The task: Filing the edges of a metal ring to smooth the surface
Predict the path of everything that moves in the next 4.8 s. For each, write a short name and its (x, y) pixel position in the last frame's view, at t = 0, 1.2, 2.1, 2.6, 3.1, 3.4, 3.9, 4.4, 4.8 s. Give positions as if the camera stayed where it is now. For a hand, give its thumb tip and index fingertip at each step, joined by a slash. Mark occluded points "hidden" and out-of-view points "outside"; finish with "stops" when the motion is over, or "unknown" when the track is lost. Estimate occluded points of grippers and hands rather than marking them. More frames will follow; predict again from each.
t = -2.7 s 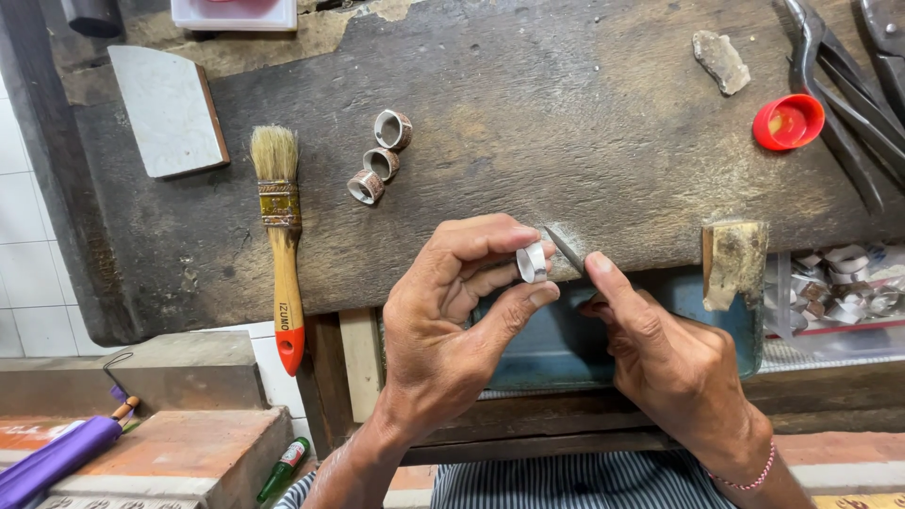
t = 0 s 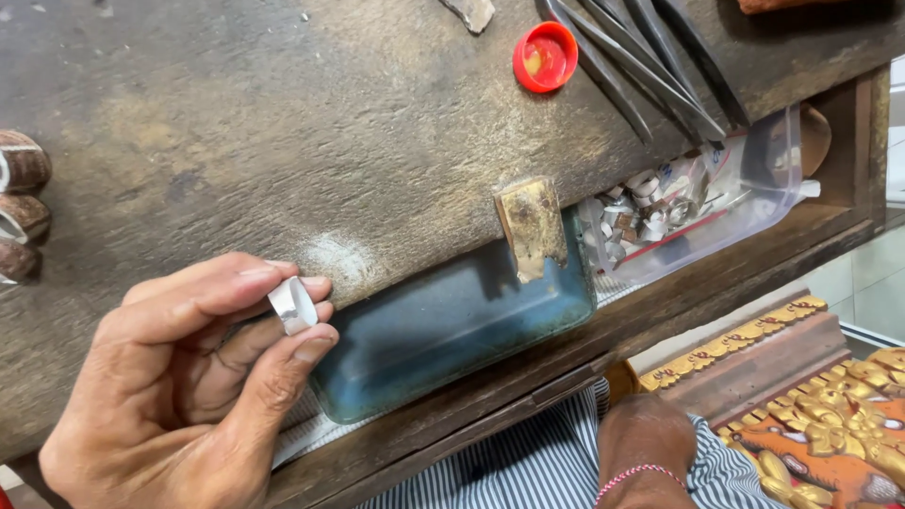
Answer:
plain silver ring: (293, 305) (391, 339) (417, 321) (425, 323) (419, 333) (406, 334) (398, 345) (340, 329) (330, 298)
small metal hand file: hidden (485, 294) (488, 293) (491, 300) (495, 319) (478, 345) (476, 297) (410, 256) (414, 258)
left hand: (315, 327)/(245, 274) (411, 377)/(380, 324) (384, 362)/(396, 307) (394, 364)/(405, 312) (426, 382)/(407, 318) (413, 374)/(401, 316) (405, 380)/(395, 326) (337, 321)/(319, 284) (356, 320)/(301, 274)
right hand: (598, 478)/(582, 505) (486, 338)/(467, 307) (471, 342)/(474, 303) (476, 343)/(478, 307) (480, 349)/(482, 314) (469, 377)/(464, 337) (497, 348)/(468, 301) (468, 326)/(446, 275) (471, 330)/(446, 280)

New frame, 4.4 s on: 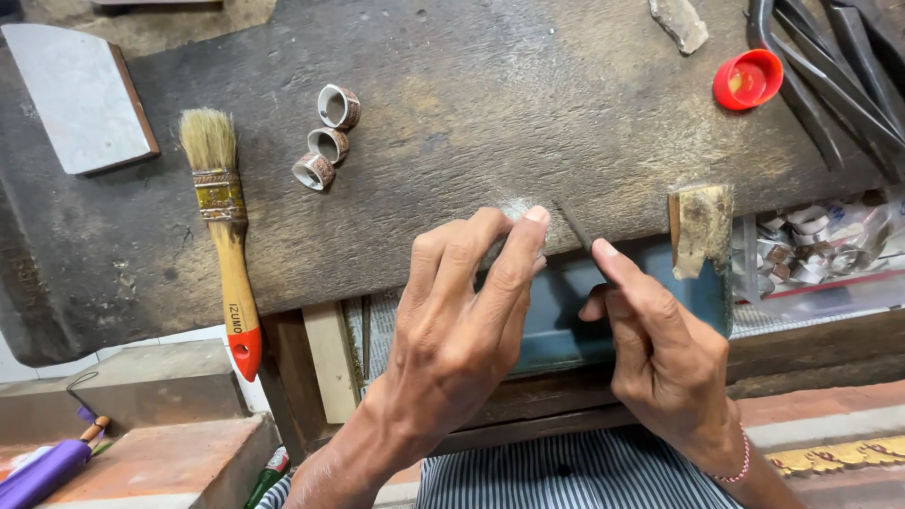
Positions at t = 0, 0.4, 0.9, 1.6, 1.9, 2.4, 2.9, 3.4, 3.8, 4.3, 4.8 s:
plain silver ring: (537, 260) (531, 237) stops
small metal hand file: (577, 230) (575, 236) (553, 243) (547, 236) (537, 230) (526, 221) (561, 235) (544, 213) (507, 201) (566, 219) (517, 200)
left hand: (530, 257)/(536, 219) (543, 261)/(518, 212) (548, 257)/(518, 228) (544, 253)/(515, 231) (544, 249)/(515, 228) (539, 249)/(512, 226) (549, 253)/(513, 231) (541, 254)/(514, 234) (535, 251)/(512, 228) (544, 258)/(515, 227) (545, 252)/(516, 226)
right hand: (615, 303)/(609, 251) (613, 311)/(604, 258) (608, 322)/(597, 274) (614, 300)/(586, 256) (616, 291)/(584, 249) (604, 293)/(573, 246) (632, 296)/(600, 256) (622, 286)/(590, 242) (588, 269)/(555, 223) (621, 294)/(607, 248) (584, 276)/(561, 225)

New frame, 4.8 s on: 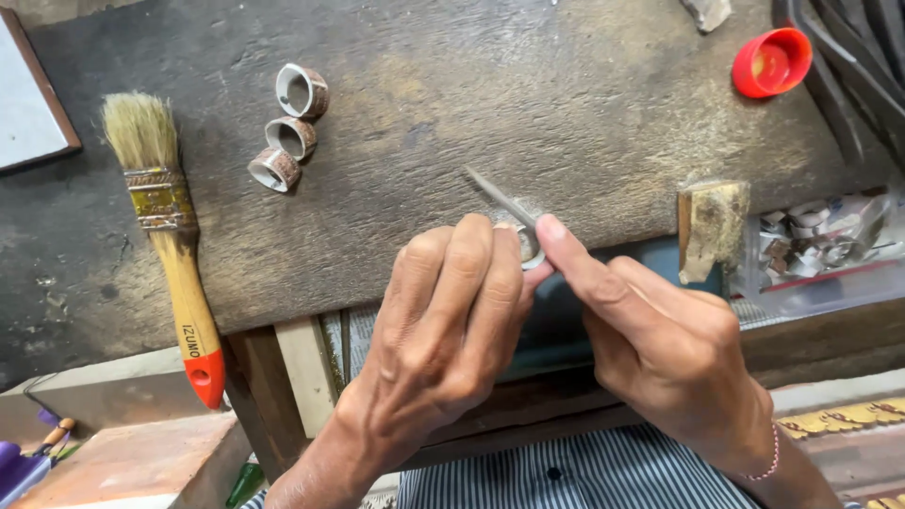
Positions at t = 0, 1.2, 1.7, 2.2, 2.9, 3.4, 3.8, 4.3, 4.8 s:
small metal hand file: (506, 202) (549, 243) (552, 246) (541, 236) (517, 204) (522, 191) (501, 203) (497, 202) (514, 209)
left hand: (543, 268)/(509, 236) (537, 269)/(508, 242) (541, 268)/(505, 242) (540, 270)/(504, 243) (536, 268)/(503, 240) (530, 271)/(506, 241) (527, 277)/(505, 243) (535, 273)/(511, 242) (542, 269)/(508, 248)
right hand: (581, 286)/(557, 231) (628, 318)/(599, 273) (627, 321)/(602, 279) (615, 311)/(588, 265) (608, 285)/(572, 240) (597, 278)/(573, 226) (576, 287)/(553, 234) (577, 279)/(553, 228) (597, 288)/(565, 241)

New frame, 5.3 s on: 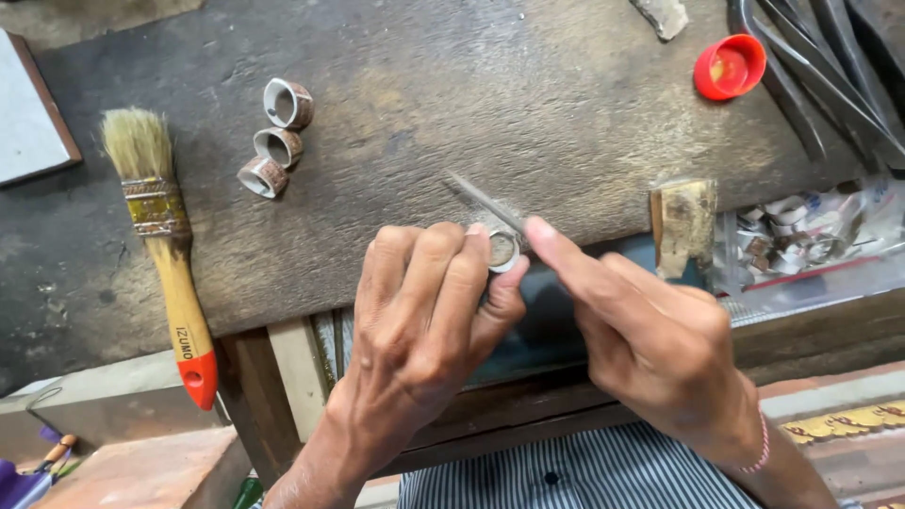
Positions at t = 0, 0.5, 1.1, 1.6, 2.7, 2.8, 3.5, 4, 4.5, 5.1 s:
small metal hand file: (492, 208) (495, 211) (534, 214) (526, 253) (489, 215) (479, 207) (530, 254) (495, 218) (498, 225) (480, 205)
left hand: (516, 261)/(484, 242) (512, 270)/(484, 249) (506, 269)/(480, 234) (507, 275)/(480, 242) (498, 273)/(482, 254) (497, 270)/(479, 257) (504, 268)/(478, 254) (518, 266)/(485, 251) (510, 268)/(486, 253) (504, 269)/(484, 268)
right hand: (578, 286)/(545, 236) (583, 290)/(549, 240) (592, 298)/(578, 246) (586, 336)/(568, 283) (566, 291)/(531, 248) (562, 288)/(532, 233) (610, 318)/(574, 275) (572, 295)/(545, 251) (581, 298)/(546, 252) (567, 285)/(538, 233)

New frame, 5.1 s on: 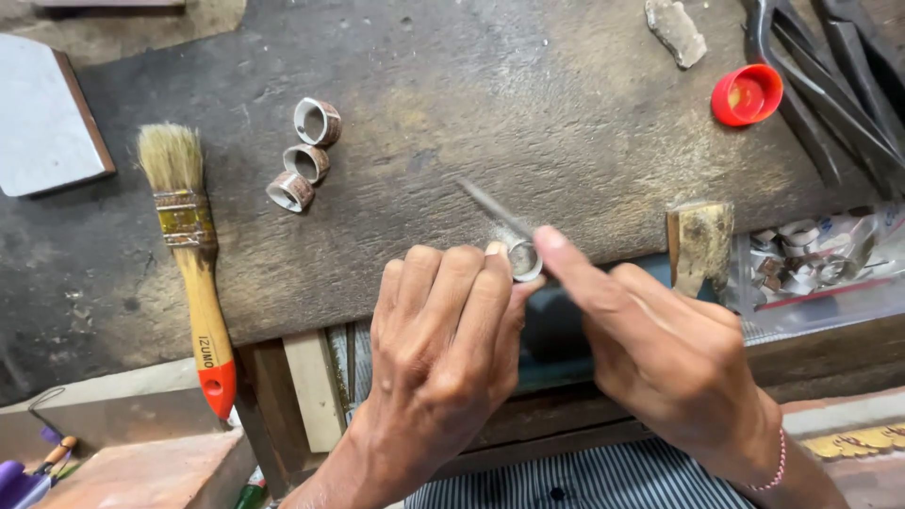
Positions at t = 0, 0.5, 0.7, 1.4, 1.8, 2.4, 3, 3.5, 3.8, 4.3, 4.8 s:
small metal hand file: (499, 212) (532, 245) (515, 235) (533, 249) (560, 220) (558, 245) (550, 245) (544, 249) (543, 244) (559, 229) (548, 252)
left hand: (525, 277)/(503, 275) (535, 282)/(509, 272) (531, 281)/(509, 266) (537, 281)/(513, 279) (536, 274)/(506, 264) (554, 280)/(513, 249) (546, 278)/(512, 240) (550, 273)/(514, 241) stops
right hand: (584, 294)/(556, 242) (633, 312)/(586, 276) (592, 311)/(561, 264) (607, 330)/(583, 277) (620, 304)/(606, 252) (625, 325)/(606, 272) (603, 322)/(588, 276) (608, 309)/(583, 272) (611, 313)/(582, 268) (629, 300)/(603, 254) (625, 315)/(591, 276)

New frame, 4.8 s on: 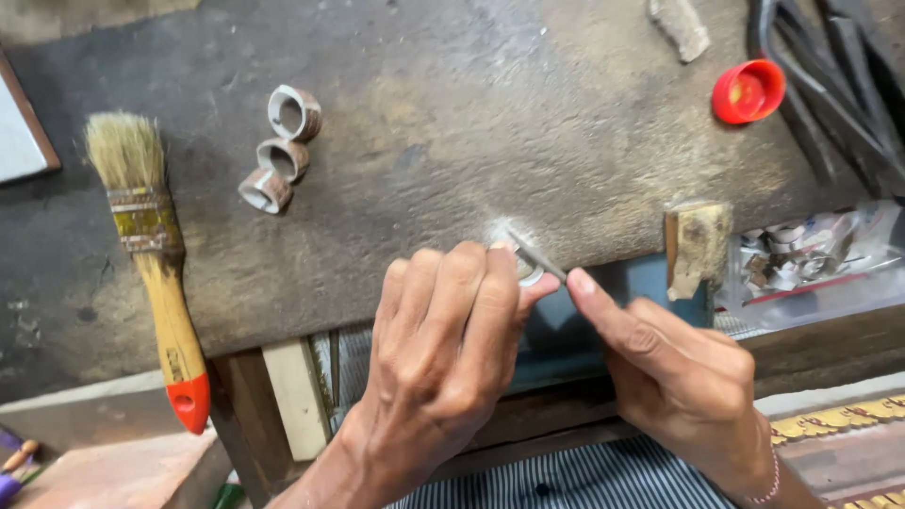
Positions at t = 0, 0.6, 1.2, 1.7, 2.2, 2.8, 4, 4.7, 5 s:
small metal hand file: (539, 257) (538, 258) (536, 252) (540, 237) (542, 241) (535, 255) (520, 244) (536, 257) (542, 254)
right hand: (615, 320)/(582, 282) (615, 321)/(585, 281) (610, 320)/(582, 277) (607, 308)/(587, 262) (606, 308)/(582, 267) (610, 321)/(579, 282) (594, 321)/(571, 270) (603, 326)/(580, 277) (609, 326)/(586, 278)

